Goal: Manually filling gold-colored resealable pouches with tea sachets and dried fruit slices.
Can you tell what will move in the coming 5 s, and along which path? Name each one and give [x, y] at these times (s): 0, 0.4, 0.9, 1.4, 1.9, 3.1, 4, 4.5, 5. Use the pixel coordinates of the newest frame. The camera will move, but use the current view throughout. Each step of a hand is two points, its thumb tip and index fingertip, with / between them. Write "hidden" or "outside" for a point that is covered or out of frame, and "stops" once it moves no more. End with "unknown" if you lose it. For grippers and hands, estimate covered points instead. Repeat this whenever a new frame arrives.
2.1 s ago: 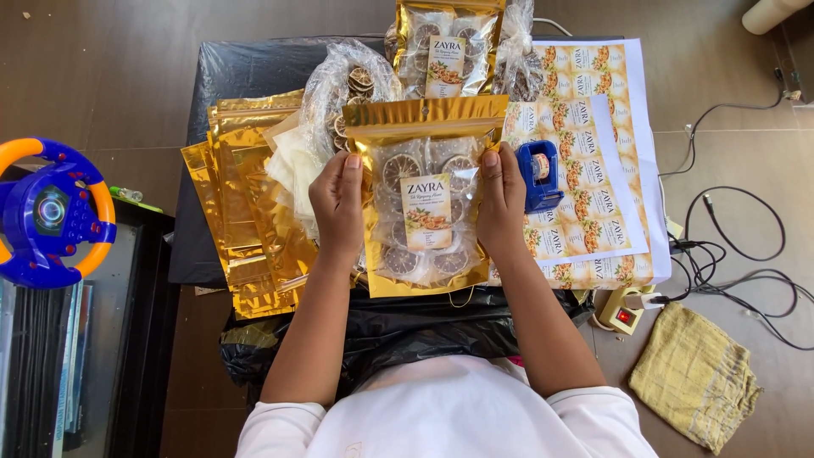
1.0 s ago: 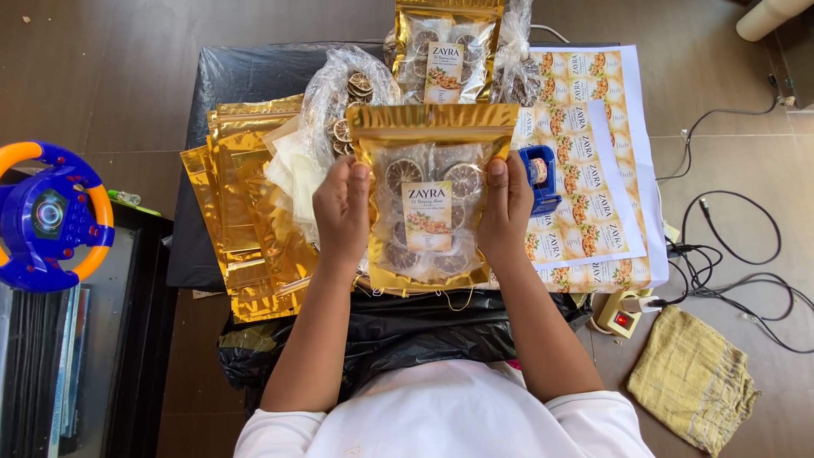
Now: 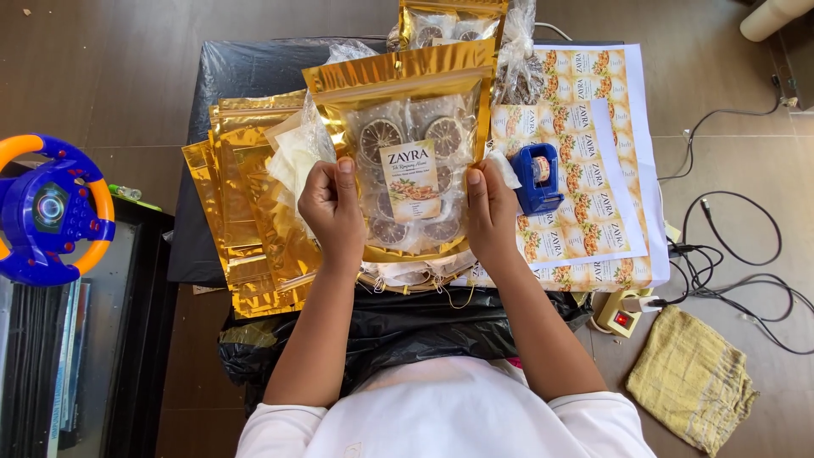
filled gold pouch with ZAYRA label: [407, 155] [410, 154] [426, 141] [388, 128] [405, 81] [473, 59] [446, 67] [457, 68] [447, 75]
left hand: [343, 159]/[351, 191] [348, 164]/[358, 190] [368, 180]/[376, 194] [338, 174]/[350, 187] [386, 143]/[371, 130] [436, 98]/[429, 73] [410, 123]/[382, 100] [339, 91]/[336, 65] [312, 116]/[318, 87]
right hand: [477, 171]/[464, 189] [483, 169]/[472, 191] [497, 165]/[482, 186] [461, 179]/[446, 182] [463, 143]/[453, 151] [450, 166]/[454, 144] [459, 163]/[449, 161] [454, 158]/[453, 141] [419, 149]/[416, 123]

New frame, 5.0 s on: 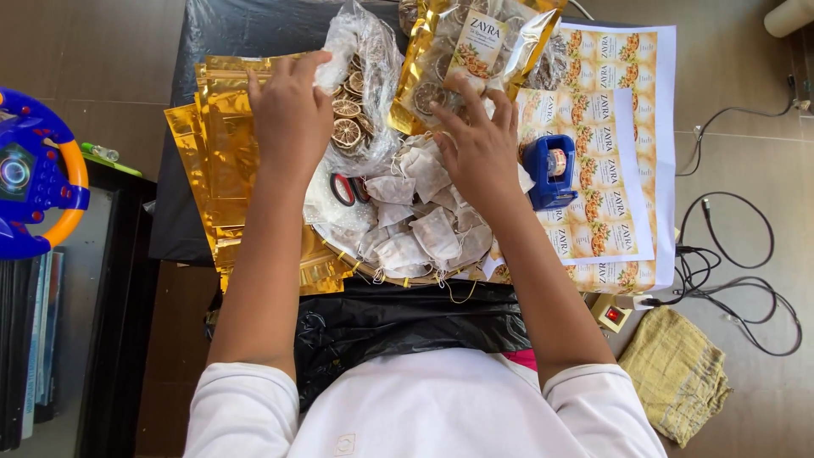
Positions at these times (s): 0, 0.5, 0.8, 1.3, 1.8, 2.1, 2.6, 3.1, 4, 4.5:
filled gold pouch with ZAYRA label: [473, 53] [435, 56] stops
left hand: [318, 89]/[327, 56] [308, 94]/[303, 56] [361, 108]/[327, 53] [421, 206]/[433, 177] [427, 242]/[435, 220] [444, 217]/[445, 176] [431, 215]/[426, 180] [427, 219]/[431, 184] [413, 203]/[413, 168] [424, 178]/[433, 143]
right hand: [434, 134]/[432, 105] [434, 143]/[410, 116] [438, 146]/[429, 121] [500, 175]/[496, 136] [482, 251]/[475, 218] [516, 195]/[524, 163] [507, 179]/[523, 146] [484, 173]/[452, 128] [437, 186]/[432, 166] [455, 172]/[451, 142]

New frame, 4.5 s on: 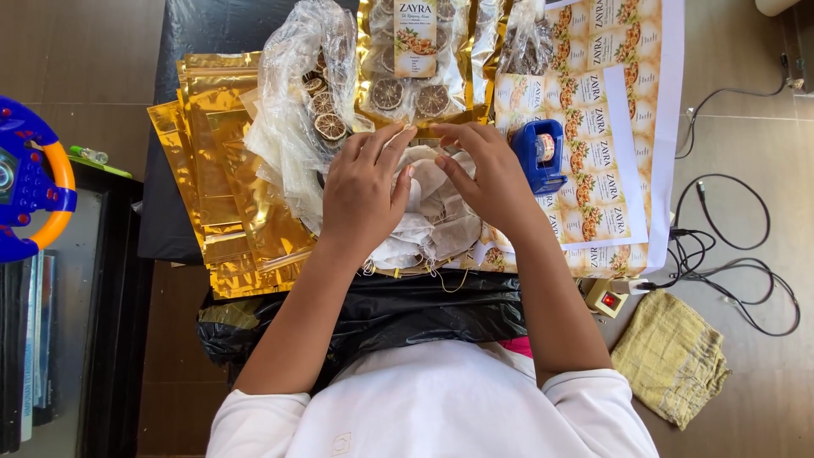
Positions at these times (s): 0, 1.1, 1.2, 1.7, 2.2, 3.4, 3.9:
small clear plastic bag: hidden hidden hidden hidden hidden [300, 192] [371, 172]
left hand: [406, 166]/[413, 131] [200, 190]/[191, 168] [212, 196]/[191, 176] [242, 202]/[208, 172] [287, 189]/[266, 179] [305, 202]/[294, 185] [374, 208]/[372, 156]
right hand: [437, 159]/[432, 129] [337, 228]/[315, 193] [310, 245]/[290, 211] [294, 247]/[273, 216] [303, 207]/[306, 194] [318, 221]/[319, 218] [369, 205]/[363, 194]

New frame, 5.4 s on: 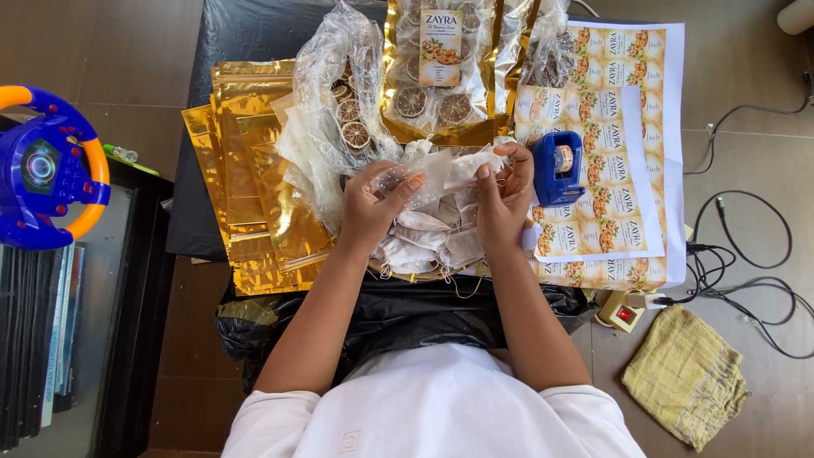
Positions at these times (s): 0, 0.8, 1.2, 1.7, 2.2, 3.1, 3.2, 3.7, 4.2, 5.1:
small clear plastic bag: [413, 177] [412, 184] [409, 182] [407, 177] [412, 177] [419, 184] [419, 184] [415, 194] [323, 175] [315, 172]
white tea sachet: [473, 167] [443, 185] [438, 181] [433, 175] [426, 174] [399, 186] [398, 184] [390, 196] [315, 183] [308, 183]
left hand: [421, 178]/[411, 180] [424, 185]/[424, 177] [422, 182]/[422, 174] [414, 179]/[411, 170] [427, 189]/[420, 169] [427, 198]/[417, 175] [426, 196]/[414, 172] [421, 197]/[417, 191] [332, 179]/[321, 173] [313, 184]/[296, 170]
right hand: [488, 168]/[503, 155] [471, 179]/[474, 156] [451, 205]/[465, 170] [432, 201]/[462, 166] [433, 191]/[450, 181] [456, 204]/[438, 200] [452, 208]/[438, 197] [432, 203]/[448, 190] [374, 147]/[346, 120] [376, 129]/[344, 86]

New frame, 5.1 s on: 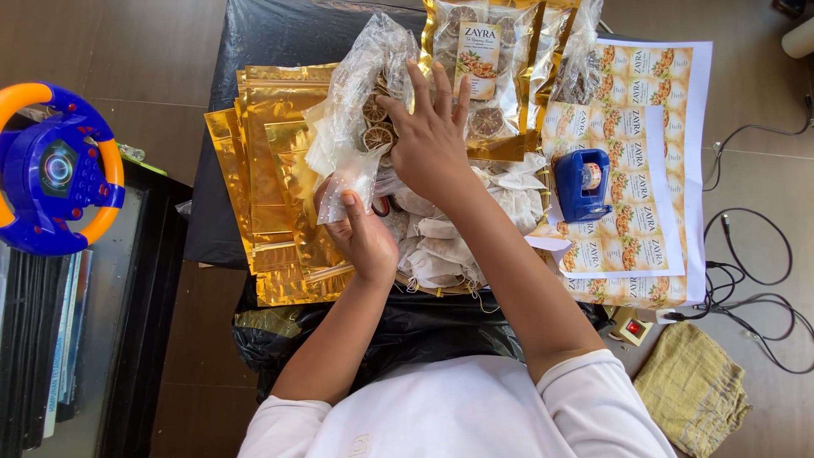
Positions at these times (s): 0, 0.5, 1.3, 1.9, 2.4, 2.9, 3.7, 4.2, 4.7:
small clear plastic bag: [348, 187] [350, 185] [436, 192] [451, 198] [457, 200] [463, 198] stops
white tea sachet: [341, 197] [342, 195] [418, 194] [432, 198] [438, 201] [445, 199] stops
dried citrus slice: [375, 111] [382, 118] [468, 171] [469, 194] [464, 199] [463, 196] [456, 196] [450, 203] [448, 202]
left hand: [347, 199]/[329, 184] [349, 195]/[332, 179] [435, 193]/[426, 174] [455, 200]/[451, 184] [432, 195]/[456, 177] [443, 204]/[463, 176] [448, 201]/[462, 182] [469, 214]/[467, 178] [461, 213]/[439, 195]
right hand: [410, 145]/[379, 100] [383, 126]/[391, 124] [502, 193]/[483, 194] [478, 206]/[492, 177] [465, 212]/[483, 191] [472, 206]/[479, 188] [476, 203]/[476, 194] [472, 201]/[473, 194] [481, 208]/[497, 170]

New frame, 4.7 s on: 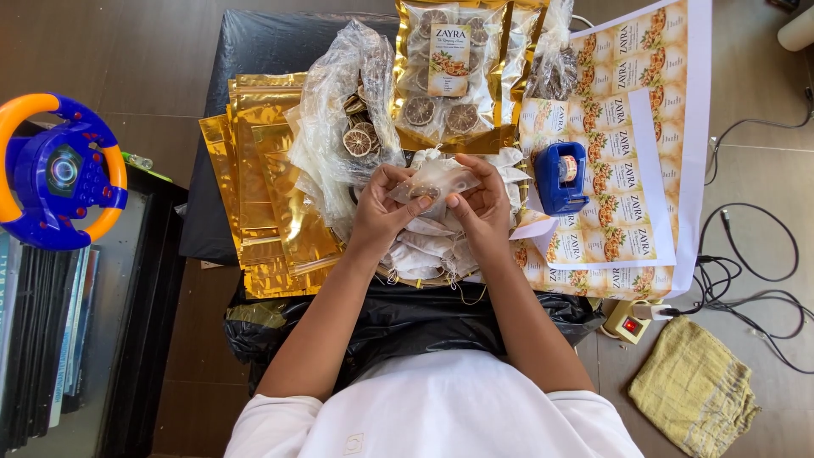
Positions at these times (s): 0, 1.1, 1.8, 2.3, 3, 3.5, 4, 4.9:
small clear plastic bag: [432, 186] [431, 195] [432, 198] stops
white tea sachet: [418, 191] [426, 199] [428, 203] [429, 207] stops
dried citrus slice: [424, 193] [424, 199] [428, 203] stops
left hand: [430, 200]/[409, 183] [414, 185]/[411, 183] [416, 187]/[413, 187] [415, 190]/[408, 182] [423, 194]/[415, 167] [424, 194]/[415, 164] [423, 195]/[418, 167] [420, 193]/[406, 164]
right hand: [448, 195]/[464, 158] [452, 194]/[465, 189] [446, 192]/[451, 190] [452, 190]/[471, 180] [454, 201]/[469, 162] [456, 201]/[470, 157] [450, 204]/[461, 164] [456, 194]/[478, 158]

